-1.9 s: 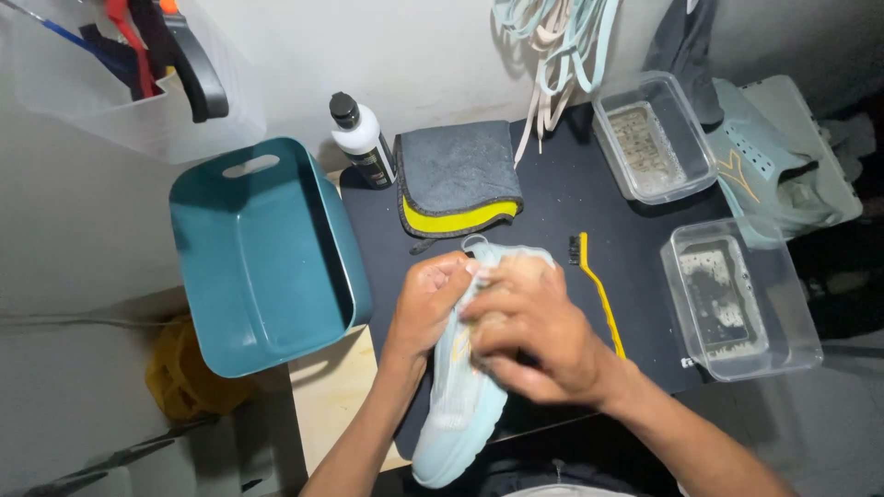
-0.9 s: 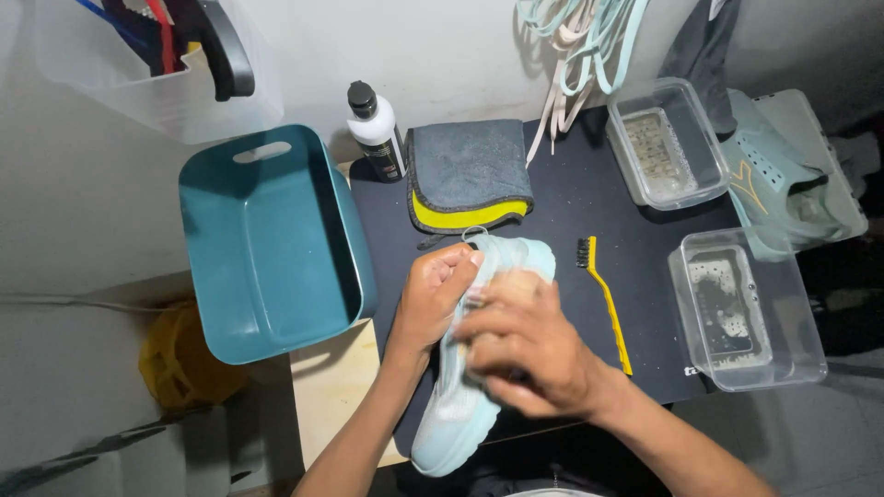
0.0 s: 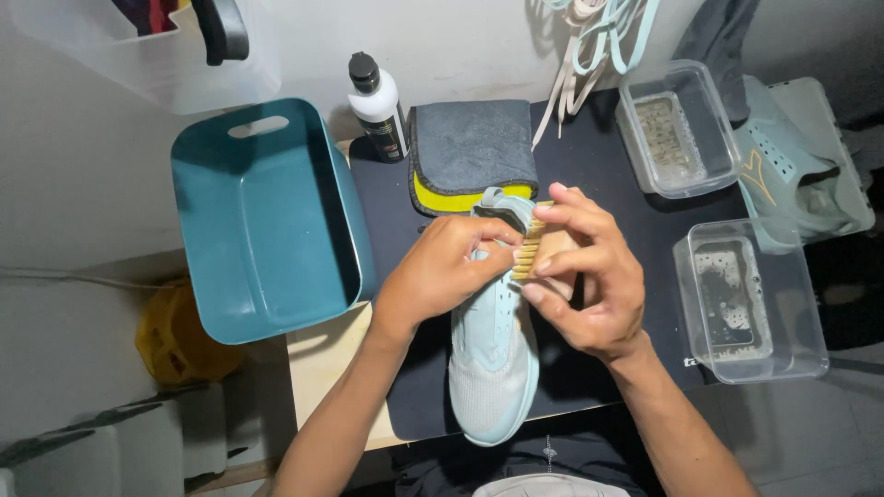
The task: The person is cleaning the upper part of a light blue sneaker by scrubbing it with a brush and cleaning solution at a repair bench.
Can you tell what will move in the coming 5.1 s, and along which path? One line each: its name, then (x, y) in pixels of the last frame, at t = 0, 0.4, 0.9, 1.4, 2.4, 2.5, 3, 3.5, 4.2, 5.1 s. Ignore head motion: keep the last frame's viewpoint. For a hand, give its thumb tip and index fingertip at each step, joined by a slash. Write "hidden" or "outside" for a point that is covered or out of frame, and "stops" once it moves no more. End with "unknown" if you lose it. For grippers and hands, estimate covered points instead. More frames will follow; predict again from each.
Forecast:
light blue sneaker: (493, 320) (484, 318) (522, 310) (530, 312) (526, 318) (526, 320) (516, 303) (516, 298) (523, 288) (526, 289)
wooden scrub brush with pale bristles: (544, 248) (531, 290) (622, 264) (638, 299) (567, 341) (550, 370) (582, 289) (520, 319) (495, 299) (505, 300)
left hand: (513, 248)/(527, 250) (518, 250)/(525, 249) (528, 238)/(527, 239) (551, 271)/(494, 281) (535, 286)/(537, 295) (528, 288)/(535, 301) (491, 264)/(531, 277) (478, 246)/(534, 280) (449, 236)/(516, 282) (433, 231)/(521, 265)
right hand: (522, 291)/(540, 274) (521, 350)/(506, 337) (655, 273)/(654, 232) (687, 302)/(649, 270) (545, 375)/(555, 353) (548, 414)/(544, 385) (543, 333)/(562, 314) (505, 359)/(515, 341) (475, 348)/(490, 325) (486, 344)/(501, 325)

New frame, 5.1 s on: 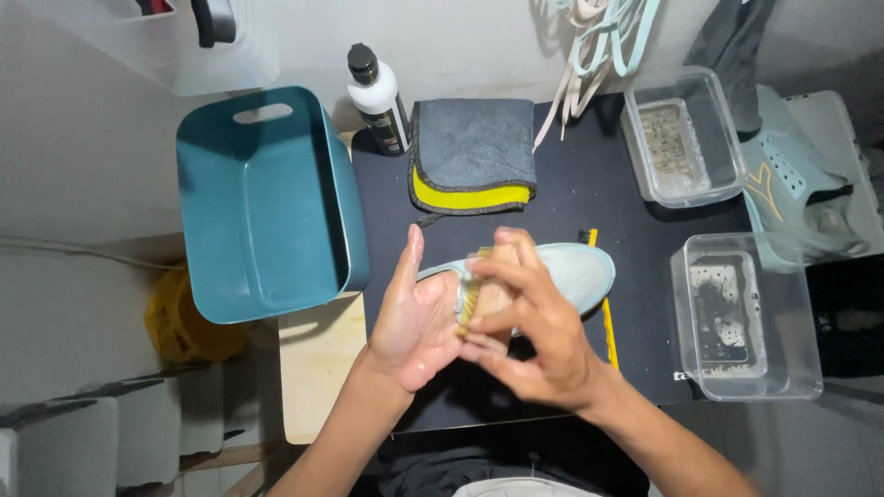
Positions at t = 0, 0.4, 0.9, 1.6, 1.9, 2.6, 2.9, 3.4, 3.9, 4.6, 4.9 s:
light blue sneaker: (511, 286) (507, 274) (492, 276) (510, 264) (507, 271) (487, 351) (481, 351) (475, 383) (457, 401) (447, 401) (440, 398)
wooden scrub brush with pale bristles: (486, 295) (484, 323) (540, 268) (498, 295) (607, 237) (570, 326) (513, 385) (492, 357) (485, 333) (531, 264) (528, 274)
left hand: (421, 222)/(507, 262) (424, 222)/(512, 263) (416, 219)/(527, 242) (421, 231)/(515, 249) (404, 259)/(507, 250) (476, 326)/(436, 357) (478, 298)/(425, 333) (484, 291)/(445, 320) (471, 249)/(431, 307) (460, 269)/(433, 351) (455, 266)/(434, 343)
right hand: (464, 338)/(480, 320) (463, 369)/(483, 356) (506, 297)/(530, 284) (469, 329)/(485, 311) (548, 261)/(566, 253) (567, 368)/(568, 315) (503, 437)/(503, 412) (488, 409)/(476, 387) (458, 404)/(470, 386) (516, 283)/(541, 263) (514, 296)/(539, 274)

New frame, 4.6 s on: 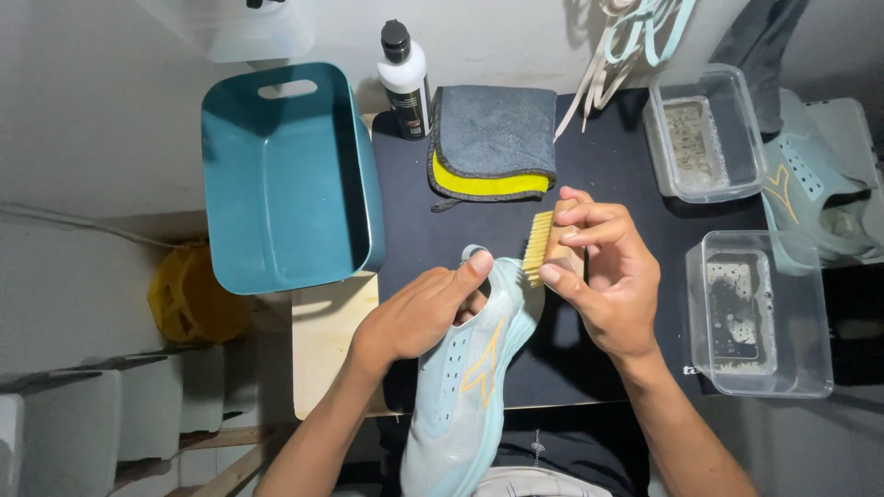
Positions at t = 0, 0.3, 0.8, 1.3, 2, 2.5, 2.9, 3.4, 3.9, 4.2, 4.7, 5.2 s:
wooden scrub brush with pale bristles: (555, 246) (551, 257) (529, 289) (519, 295) (545, 272) (534, 274) (536, 264) (547, 239) (511, 326) (535, 287) (520, 314) (496, 368)
left hand: (486, 247)/(453, 328) (481, 244)/(453, 321) (495, 350)/(462, 320) (474, 329)/(440, 304) (475, 285)/(440, 300) (481, 283)/(498, 293) (475, 283)/(462, 304) (482, 324)/(471, 306) (483, 306)/(465, 303) (496, 302)/(463, 305) (495, 293)/(448, 305) (488, 272)/(449, 299)
right hand: (539, 265)/(565, 245) (536, 278)/(562, 257) (500, 329)/(530, 299) (489, 329)/(511, 306) (494, 318)/(519, 305) (487, 323)/(512, 309) (501, 283)/(527, 269) (518, 239)/(542, 221) (474, 382)/(495, 366) (490, 335)/(518, 325) (484, 361)/(512, 347) (470, 420)/(489, 398)

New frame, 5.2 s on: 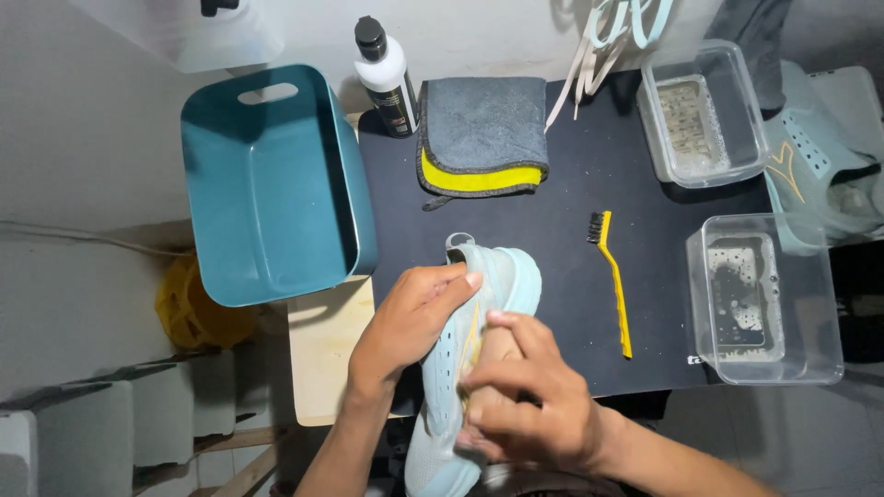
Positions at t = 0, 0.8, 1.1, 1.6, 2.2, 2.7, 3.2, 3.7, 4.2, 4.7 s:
light blue sneaker: (459, 367) (472, 376) (469, 374) (475, 380) (474, 373) (471, 370) (495, 368) (502, 370) (506, 377) (508, 370)
wooden scrub brush with pale bristles: (490, 373) (495, 362) (491, 370) (520, 291) (520, 267) (508, 289) (529, 237) (510, 283) (538, 236) (512, 279)
left hand: (480, 274)/(442, 303) (491, 276)/(449, 304) (490, 273)/(450, 301) (483, 265)/(445, 297) (479, 255)/(443, 289) (481, 253)/(441, 284) (469, 254)/(451, 303) (460, 239)/(446, 296) (468, 251)/(462, 319) (460, 241)/(483, 318)
right hand: (466, 428)/(484, 405) (466, 419)/(485, 401) (468, 437)/(486, 413) (482, 338)/(506, 320) (487, 305)/(515, 287) (471, 349)/(498, 333) (489, 270)/(515, 254) (474, 345)/(495, 325) (504, 263)/(528, 244) (472, 339)/(494, 320)

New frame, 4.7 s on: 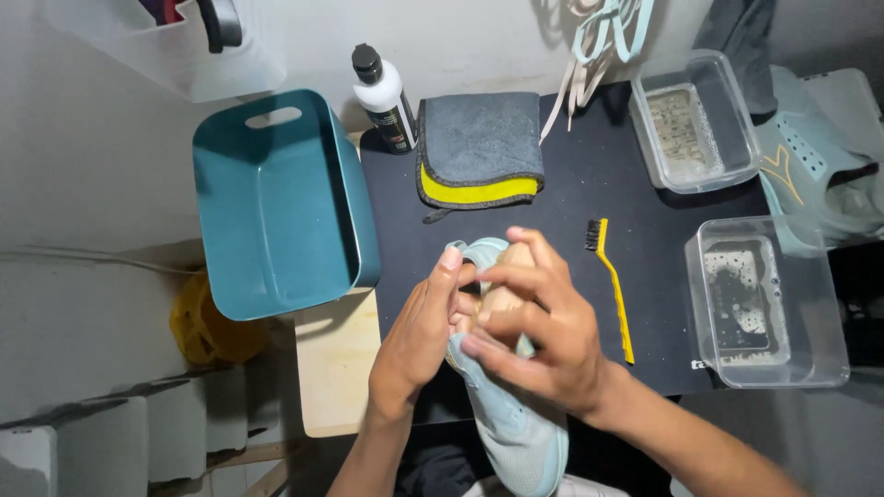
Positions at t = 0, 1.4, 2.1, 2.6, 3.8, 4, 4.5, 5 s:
light blue sneaker: (506, 376) (481, 373) (485, 280) (508, 283) (479, 245) (481, 243) (464, 226) (459, 227)
wooden scrub brush with pale bristles: (506, 287) (670, 258) (785, 309) (767, 302) (606, 289) (604, 285) (630, 277) (536, 300)
left hand: (456, 251)/(480, 326) (493, 308)/(443, 342) (530, 278)/(534, 293) (574, 312)/(574, 289) (570, 307)/(583, 281) (571, 304)/(584, 274) (527, 319)/(531, 299) (524, 313)/(525, 315)
right hand: (469, 345)/(489, 327) (775, 209)/(662, 235) (754, 318)/(806, 323) (735, 314)/(790, 280) (593, 297)/(602, 240) (592, 292)/(600, 235) (635, 304)/(647, 238) (534, 322)/(535, 273)

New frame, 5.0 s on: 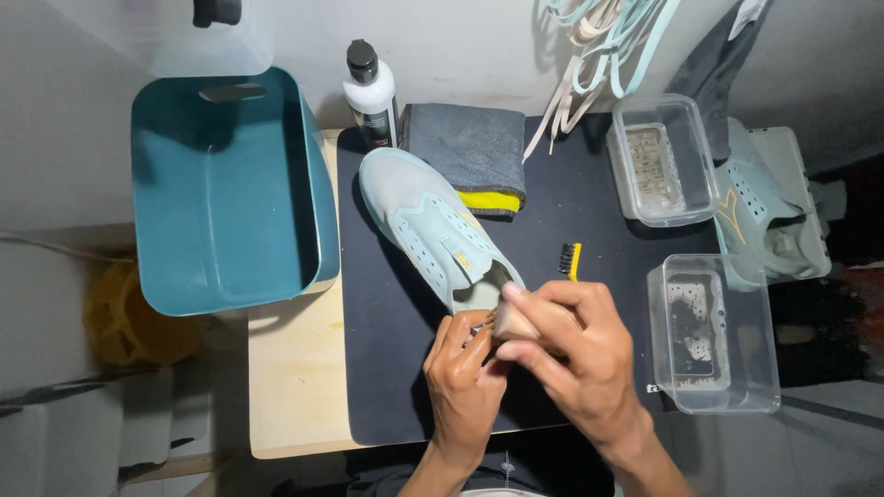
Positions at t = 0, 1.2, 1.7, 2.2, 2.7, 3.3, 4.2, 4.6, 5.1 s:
light blue sneaker: (439, 237) (460, 245) (461, 243) (465, 244) (480, 235) (522, 256) (476, 273) (476, 267) (473, 267)
wooden scrub brush with pale bristles: (517, 320) (556, 320) (600, 259) (603, 265) (642, 252) (661, 299) (584, 341) (573, 352) (573, 321)
left hand: (500, 330)/(501, 333) (532, 295)/(518, 332) (536, 294)/(520, 335) (545, 291)/(506, 329) (519, 283)/(508, 357) (507, 307)/(529, 314) (526, 345)/(504, 382) (531, 321)/(511, 352) (526, 326)/(504, 362)
right hand: (513, 343)/(518, 293) (549, 314)/(585, 279) (590, 256)/(618, 225) (593, 256)/(614, 226) (647, 250)/(700, 208) (661, 311)/(695, 258) (562, 333)/(593, 300) (558, 348)/(585, 318) (549, 314)/(580, 280)

